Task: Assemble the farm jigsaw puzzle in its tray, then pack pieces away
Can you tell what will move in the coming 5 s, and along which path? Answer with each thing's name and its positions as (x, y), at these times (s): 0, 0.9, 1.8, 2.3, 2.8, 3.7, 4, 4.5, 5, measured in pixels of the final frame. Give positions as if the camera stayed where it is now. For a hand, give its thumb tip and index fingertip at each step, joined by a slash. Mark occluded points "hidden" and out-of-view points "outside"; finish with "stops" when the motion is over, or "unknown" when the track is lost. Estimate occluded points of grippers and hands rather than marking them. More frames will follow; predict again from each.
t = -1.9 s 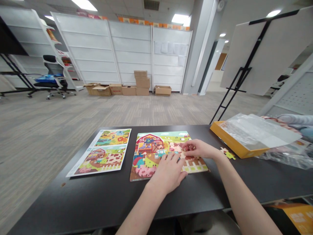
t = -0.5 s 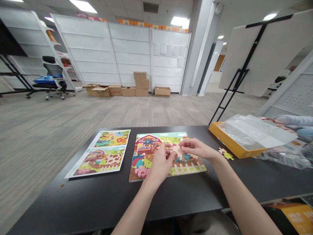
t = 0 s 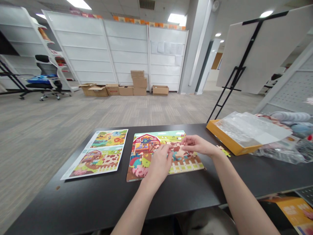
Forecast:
green grass puzzle piece: (226, 153) (226, 153) (226, 153) (215, 155) (222, 152) (174, 141) (167, 146) (172, 150) (168, 150)
left hand: (171, 153)/(174, 150) (179, 165)/(179, 161) (186, 172)/(185, 157) (187, 169)/(184, 157) (166, 154)/(165, 146) (155, 155)/(156, 143) (161, 154)/(161, 139) (164, 155)/(168, 143) (168, 151)/(161, 137)
right hand: (182, 149)/(182, 148) (183, 153)/(185, 151) (184, 151)/(188, 152) (214, 147)/(216, 148) (220, 153)/(222, 151) (178, 145)/(179, 138) (172, 150)/(171, 144) (172, 150)/(171, 145) (171, 147)/(173, 145)

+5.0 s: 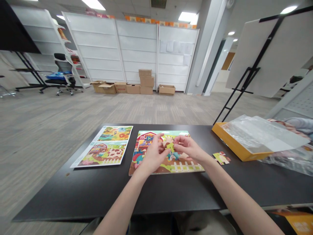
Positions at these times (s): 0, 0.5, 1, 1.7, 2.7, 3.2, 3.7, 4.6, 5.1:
green grass puzzle piece: (170, 148) (171, 151) (169, 154) (172, 154) (172, 154) (172, 154) (171, 154) (168, 156) hidden
green and cream sheep puzzle piece: (221, 158) (221, 158) (221, 158) (221, 158) (221, 158) (221, 158) (221, 158) (221, 158) (155, 143)
left hand: (170, 150)/(164, 136) (168, 150)/(168, 145) (163, 151)/(166, 149) (171, 159)/(174, 159) (163, 156)/(171, 157) (163, 159)/(171, 159) (162, 156)/(169, 158) (145, 150)/(152, 149) (143, 149)/(147, 146)
right hand: (173, 146)/(176, 145) (174, 147)/(174, 147) (173, 149)/(175, 150) (175, 155)/(173, 152) (175, 159)/(174, 153) (175, 158)/(175, 154) (176, 154)/(175, 154) (219, 153)/(221, 150) (161, 140)/(163, 138)

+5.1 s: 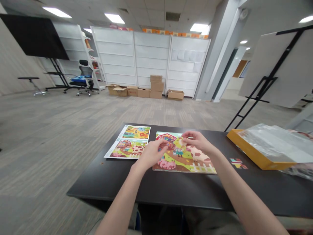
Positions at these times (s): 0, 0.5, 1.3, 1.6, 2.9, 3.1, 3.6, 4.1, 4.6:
green and cream sheep puzzle piece: (179, 142) (173, 146) (169, 132) (160, 141) (161, 152) stops
red barn puzzle piece: (238, 163) (238, 163) (238, 163) (238, 163) (238, 163) (238, 163) (238, 163) (235, 154) (169, 138)
left hand: (167, 147)/(169, 144) (168, 148)/(171, 143) (164, 135)/(162, 129) (157, 142)/(156, 138) (162, 154)/(163, 153) (161, 151)/(162, 151) (159, 144)/(160, 145) (154, 142)/(157, 143) (164, 141)/(165, 140)
right hand: (183, 140)/(183, 139) (175, 143)/(175, 142) (186, 132)/(185, 134) (188, 131)/(187, 133) (182, 137)/(182, 140) (187, 137)/(186, 138) (232, 163)/(232, 160) (224, 153)/(230, 154) (175, 140)/(174, 139)

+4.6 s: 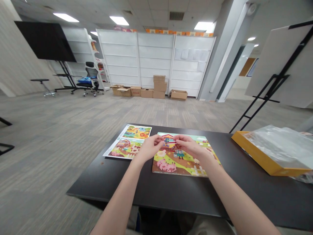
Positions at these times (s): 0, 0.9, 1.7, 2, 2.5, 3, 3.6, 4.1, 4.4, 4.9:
red barn puzzle piece: (169, 140) (167, 132) (172, 135) (171, 136) (170, 140) (169, 142) stops
left hand: (164, 143)/(165, 142) (163, 132)/(163, 131) (166, 140)/(167, 135) (165, 140)/(166, 136) (163, 142)/(165, 141) (164, 142)/(165, 143) (167, 143)/(167, 144) (161, 142)/(161, 139) (159, 144)/(159, 142) (161, 143)/(160, 142)
right hand: (175, 141)/(174, 141) (181, 130)/(179, 132) (174, 136)/(174, 133) (174, 137)/(174, 133) (174, 139)/(171, 138) (173, 142)/(171, 142) (171, 142)/(170, 143) (192, 141)/(192, 139) (212, 147)/(213, 148) (213, 148)/(214, 149)

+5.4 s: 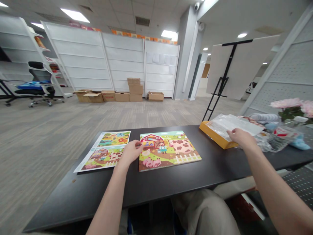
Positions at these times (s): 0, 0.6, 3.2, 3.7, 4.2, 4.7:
clear plastic bag: (226, 127) (230, 123) (136, 145) (134, 145) (126, 143) (125, 143)
stack of teal-backed puzzle pieces: hidden hidden (151, 159) (145, 157) (147, 151) (150, 150)
left hand: (143, 146)/(142, 144) (144, 147)/(144, 146) (140, 168)/(144, 157) (139, 161)/(140, 163) (116, 158)/(121, 155) (145, 154)/(145, 145)
right hand: (225, 131)/(229, 133) (234, 126)/(234, 126) (156, 164)/(153, 163) (149, 163)/(148, 162) (152, 153)/(151, 156) (155, 153)/(151, 155)

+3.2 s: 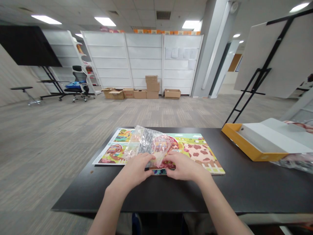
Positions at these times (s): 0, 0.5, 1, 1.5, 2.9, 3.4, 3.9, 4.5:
clear plastic bag: (149, 145) (146, 145) (139, 142) (137, 143) (138, 147) stops
stack of teal-backed puzzle pieces: (162, 163) (157, 160) (159, 154) (162, 153) (172, 161) (173, 156) (172, 156) (170, 155)
left hand: (151, 170)/(155, 160) (151, 164)/(151, 165) (128, 157)/(133, 154) (157, 158)/(157, 148) (168, 167)/(169, 164) (164, 162)/(165, 163) (165, 164)/(166, 164) (165, 159)/(168, 156)
right hand: (168, 170)/(165, 168) (161, 167)/(159, 166) (164, 157)/(163, 159) (167, 157)/(164, 159) (179, 162)/(173, 162) (177, 157)/(181, 163) (175, 156)/(176, 162) (173, 158)/(166, 155)

